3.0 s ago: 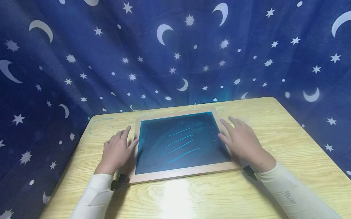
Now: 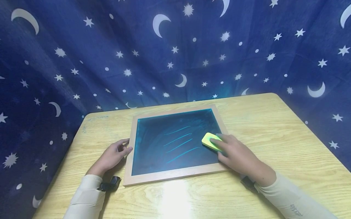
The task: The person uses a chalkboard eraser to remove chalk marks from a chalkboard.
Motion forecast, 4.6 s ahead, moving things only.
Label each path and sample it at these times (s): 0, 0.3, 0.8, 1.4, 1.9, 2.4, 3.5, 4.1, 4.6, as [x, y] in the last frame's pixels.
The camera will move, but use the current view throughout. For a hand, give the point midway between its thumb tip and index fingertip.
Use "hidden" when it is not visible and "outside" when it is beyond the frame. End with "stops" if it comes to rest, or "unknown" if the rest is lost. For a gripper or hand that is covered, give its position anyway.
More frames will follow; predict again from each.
yellow chalkboard eraser: [213, 142] [212, 142] [207, 144] [199, 148] [192, 155] [195, 153] [208, 140] stops
right hand: [216, 146] [215, 147] [210, 149] [201, 153] [195, 160] [197, 158] [211, 145] [211, 146] [209, 147]

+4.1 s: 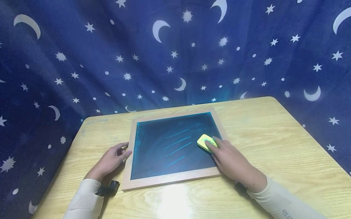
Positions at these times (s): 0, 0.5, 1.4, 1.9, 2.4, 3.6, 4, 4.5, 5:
yellow chalkboard eraser: [207, 144] [205, 144] [190, 154] [180, 161] [173, 163] [189, 155] [195, 152] [202, 145] [207, 141]
right hand: [210, 149] [208, 150] [193, 160] [182, 167] [174, 170] [192, 160] [198, 156] [206, 150] [210, 145]

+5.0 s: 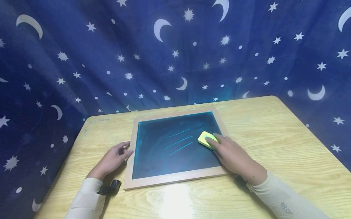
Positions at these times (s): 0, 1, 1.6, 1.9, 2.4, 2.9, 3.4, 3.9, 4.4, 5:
yellow chalkboard eraser: [208, 141] [207, 138] [195, 146] [188, 152] [180, 161] [181, 160] [179, 161] [182, 154] [193, 143] [191, 143]
right hand: [212, 145] [210, 143] [198, 150] [190, 157] [183, 166] [183, 166] [182, 167] [186, 161] [196, 151] [195, 151]

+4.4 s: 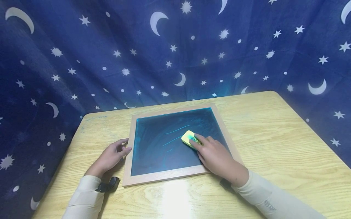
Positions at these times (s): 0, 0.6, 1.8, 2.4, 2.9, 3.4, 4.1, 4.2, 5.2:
yellow chalkboard eraser: [191, 140] [190, 140] [167, 155] [175, 150] [182, 143] [189, 137] [195, 134] [195, 134] [185, 137]
right hand: [195, 148] [193, 148] [170, 163] [178, 157] [186, 149] [193, 144] [199, 140] [199, 140] [189, 144]

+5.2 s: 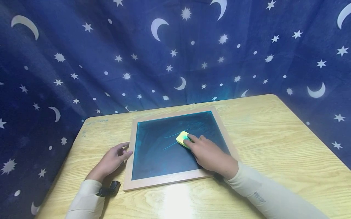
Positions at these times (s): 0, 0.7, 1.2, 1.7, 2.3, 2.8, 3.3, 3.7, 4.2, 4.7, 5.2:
yellow chalkboard eraser: [186, 140] [171, 151] [166, 157] [170, 154] [194, 141] [204, 137] [200, 131] [194, 128] [188, 127] [172, 136] [166, 142]
right hand: [190, 147] [176, 159] [170, 165] [176, 161] [198, 147] [210, 142] [205, 136] [198, 133] [191, 134] [174, 143] [168, 149]

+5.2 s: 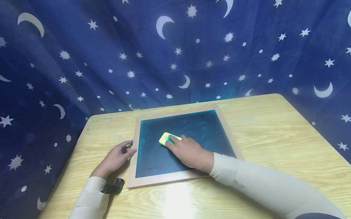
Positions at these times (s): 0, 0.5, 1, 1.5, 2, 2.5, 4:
yellow chalkboard eraser: [170, 141] [184, 134] [205, 127] [204, 128] [185, 140] [174, 152] [207, 137]
right hand: [172, 148] [187, 141] [211, 133] [208, 135] [189, 148] [180, 160] [212, 144]

